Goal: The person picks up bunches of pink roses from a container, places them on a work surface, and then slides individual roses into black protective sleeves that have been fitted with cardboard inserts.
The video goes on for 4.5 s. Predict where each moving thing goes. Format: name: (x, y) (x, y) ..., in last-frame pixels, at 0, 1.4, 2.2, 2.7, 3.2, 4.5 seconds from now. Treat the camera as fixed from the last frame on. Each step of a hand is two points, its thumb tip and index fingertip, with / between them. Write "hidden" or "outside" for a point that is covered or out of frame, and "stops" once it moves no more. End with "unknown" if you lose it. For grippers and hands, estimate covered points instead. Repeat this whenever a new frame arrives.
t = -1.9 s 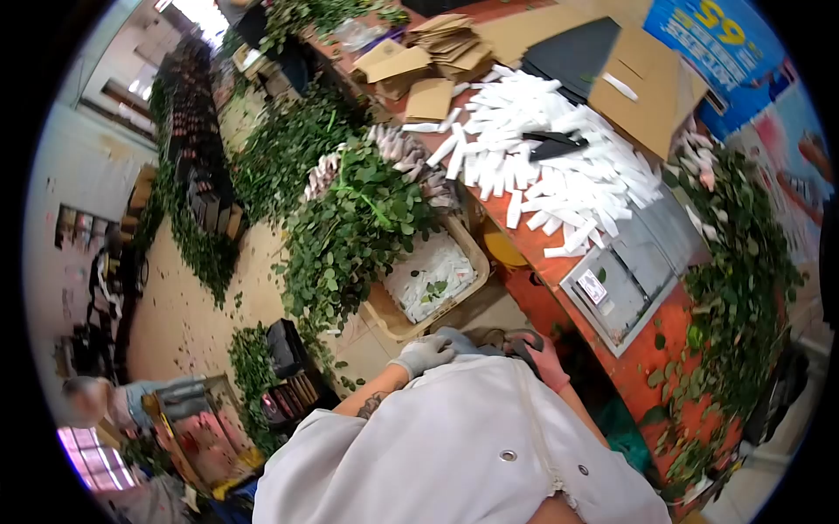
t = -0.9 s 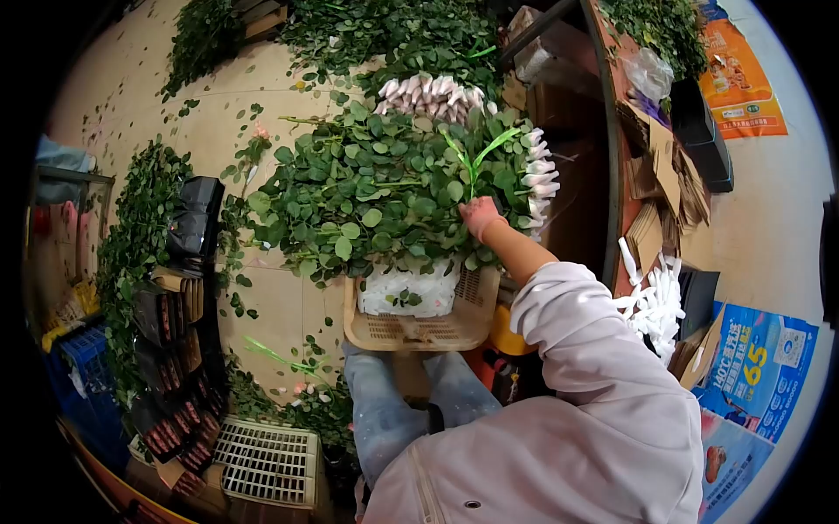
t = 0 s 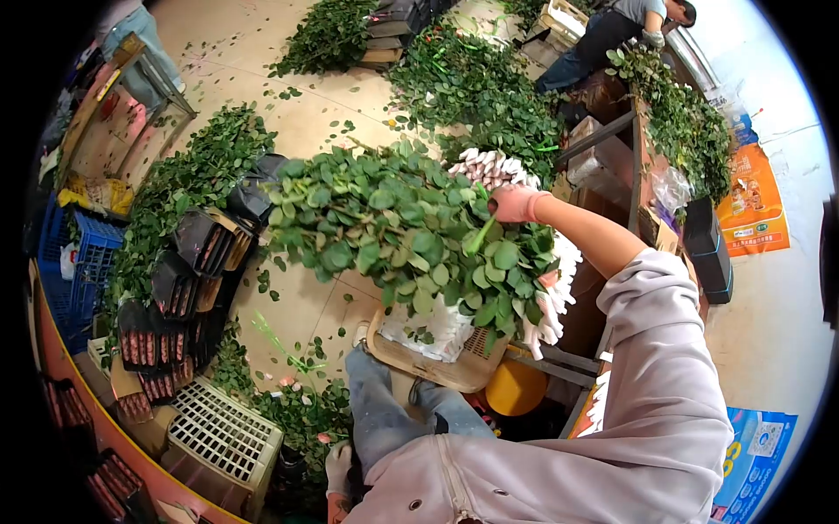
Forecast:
bundle of pink roses: (426, 236) (317, 317) hidden outside outside outside
green plastic ribbon: (480, 229) (403, 393) outside outside outside outside
left hand: (347, 449)/(345, 443) (318, 412)/(328, 403) unknown
right hand: (497, 214)/(498, 211) (346, 354)/(348, 329) unknown

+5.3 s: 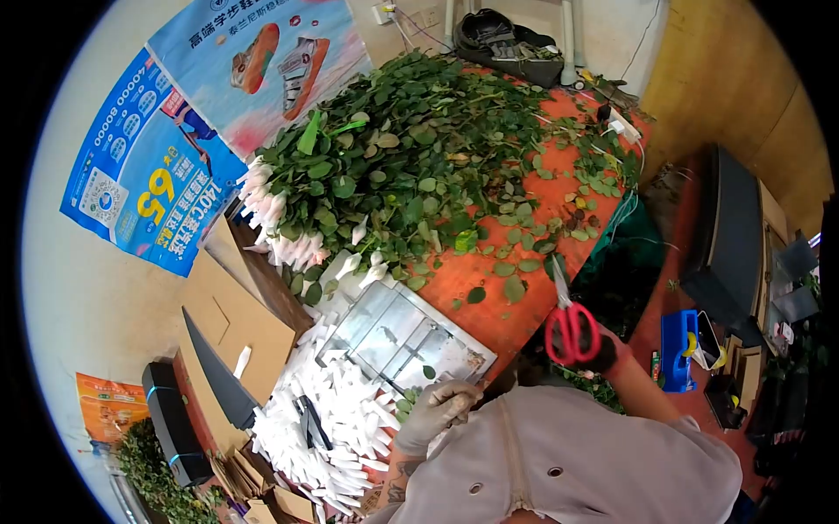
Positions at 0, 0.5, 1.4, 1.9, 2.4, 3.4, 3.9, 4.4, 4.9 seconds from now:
red-handled scissors: (568, 318) (379, 137) (433, 211) (630, 357) (648, 358) hidden hidden (635, 330) hidden
green plastic ribbon: (317, 131) (317, 131) (317, 131) (317, 131) (317, 131) (293, 108) (332, 139) (394, 190) (480, 266)
left hand: (464, 396)/(477, 396) (409, 384)/(424, 383) (413, 354)/(398, 323) (508, 368)/(515, 339) (492, 390)/(500, 367) (378, 404)/(384, 387) unknown
right hand: (568, 325)/(555, 315) (376, 146)/(362, 173) (398, 262)/(393, 254) (611, 372)/(619, 367) (636, 366)/(650, 347) (303, 115)/(304, 104) unknown

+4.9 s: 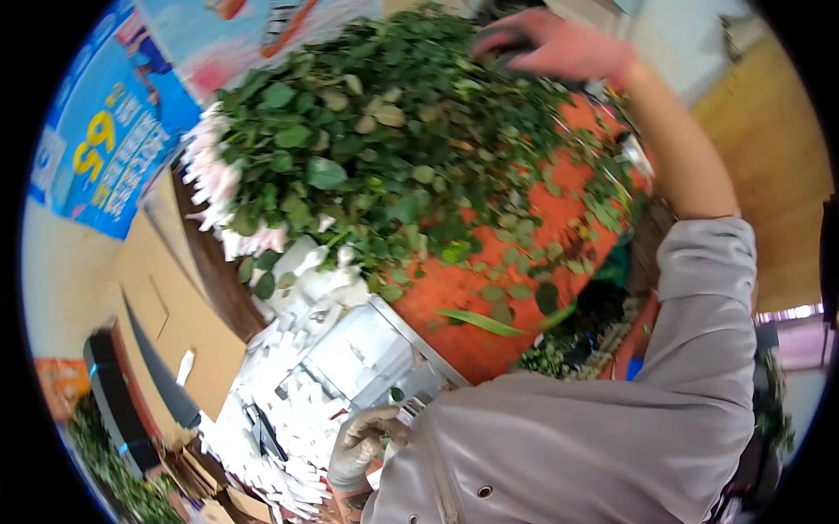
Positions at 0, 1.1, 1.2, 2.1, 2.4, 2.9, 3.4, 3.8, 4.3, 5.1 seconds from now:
left hand: (369, 445)/(392, 410) (343, 448)/(361, 416) (343, 448)/(360, 416) (273, 410)/(275, 373) (261, 425)/(266, 399) (274, 439)/(278, 402) (260, 452)/(253, 417) (190, 306)/(164, 281) (214, 298)/(193, 278) (213, 297)/(193, 279)
right hand: (509, 66)/(483, 52) (285, 115)/(259, 92) (290, 116)/(263, 94) (275, 110)/(261, 83) (322, 173)/(299, 144) (319, 119)/(313, 108) (323, 80)/(319, 73) (343, 189)/(330, 158) (269, 109)/(249, 65) (276, 14)/outside

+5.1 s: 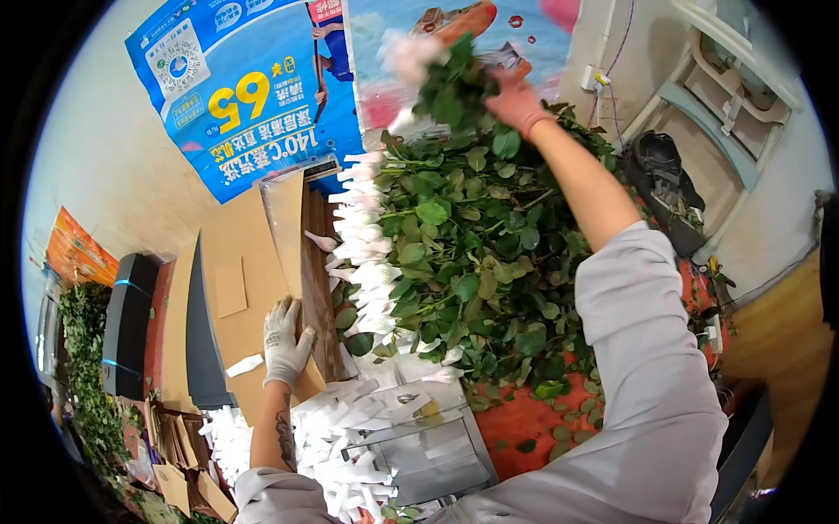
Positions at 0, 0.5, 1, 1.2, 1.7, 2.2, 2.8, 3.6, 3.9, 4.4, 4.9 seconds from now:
bundle of pink roses: (465, 242) (499, 240) (502, 244) (501, 243) (468, 250) (486, 243) (491, 245) (489, 243) (484, 252) (476, 241) (493, 248)
right hand: (488, 97)/(488, 72) (467, 239)/(467, 202) (533, 257)/(516, 244) (530, 268)/(524, 250) (441, 212)/(427, 163) (481, 144)/(472, 115) (463, 210)/(456, 167) (505, 298)/(505, 261) (465, 231)/(445, 184) (495, 112)/(498, 73) (465, 219)/(460, 202)

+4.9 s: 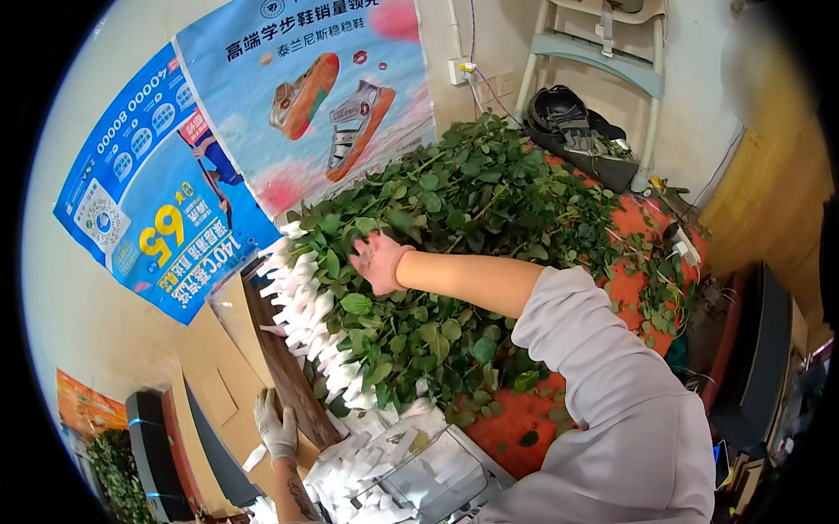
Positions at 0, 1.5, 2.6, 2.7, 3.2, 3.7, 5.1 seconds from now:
bundle of pink roses: (406, 282) (403, 282) (386, 287) (385, 283) (388, 273) (406, 272) (421, 266)
left hand: (287, 411)/(270, 392) (285, 411)/(269, 393) (286, 409)/(268, 392) (285, 410)/(267, 393) (286, 411)/(270, 393) (285, 411)/(269, 393) (351, 233)/(338, 218)
right hand: (369, 269)/(362, 255) (409, 276)/(402, 251) (343, 214)/(332, 205) (336, 198)/(329, 181) (384, 238)/(380, 219) (399, 300)/(389, 277) (410, 250)/(399, 223)

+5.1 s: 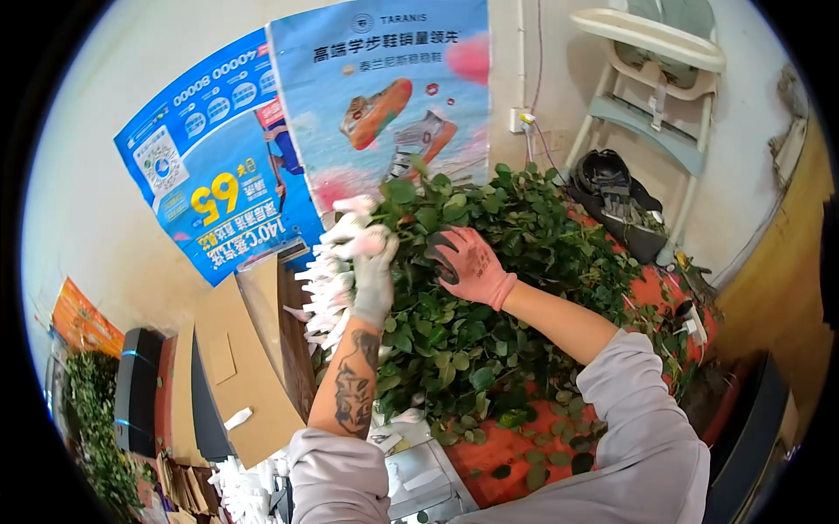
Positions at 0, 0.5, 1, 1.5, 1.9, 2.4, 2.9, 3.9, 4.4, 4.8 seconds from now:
bundle of pink roses: (446, 288) (462, 295) (454, 304) (462, 286) (458, 274) (459, 264) (448, 278) (454, 299) (403, 322) (403, 322)
left hand: (393, 246)/(386, 230) (406, 276)/(404, 260) (383, 311)/(376, 288) (334, 298)/(337, 283) (410, 374)/(408, 321) (362, 262)/(355, 244) (333, 250)/(336, 241) (413, 381)/(403, 334) (197, 434)/(183, 428) (200, 428)/(193, 429)
right hand: (440, 272)/(436, 247) (442, 273)/(435, 234) (554, 114)/(563, 92) (442, 353)/(429, 320) (444, 333)/(428, 322) (413, 341)/(405, 306) (447, 374)/(444, 348) (463, 460)/(445, 430) (523, 510)/(515, 486) outside

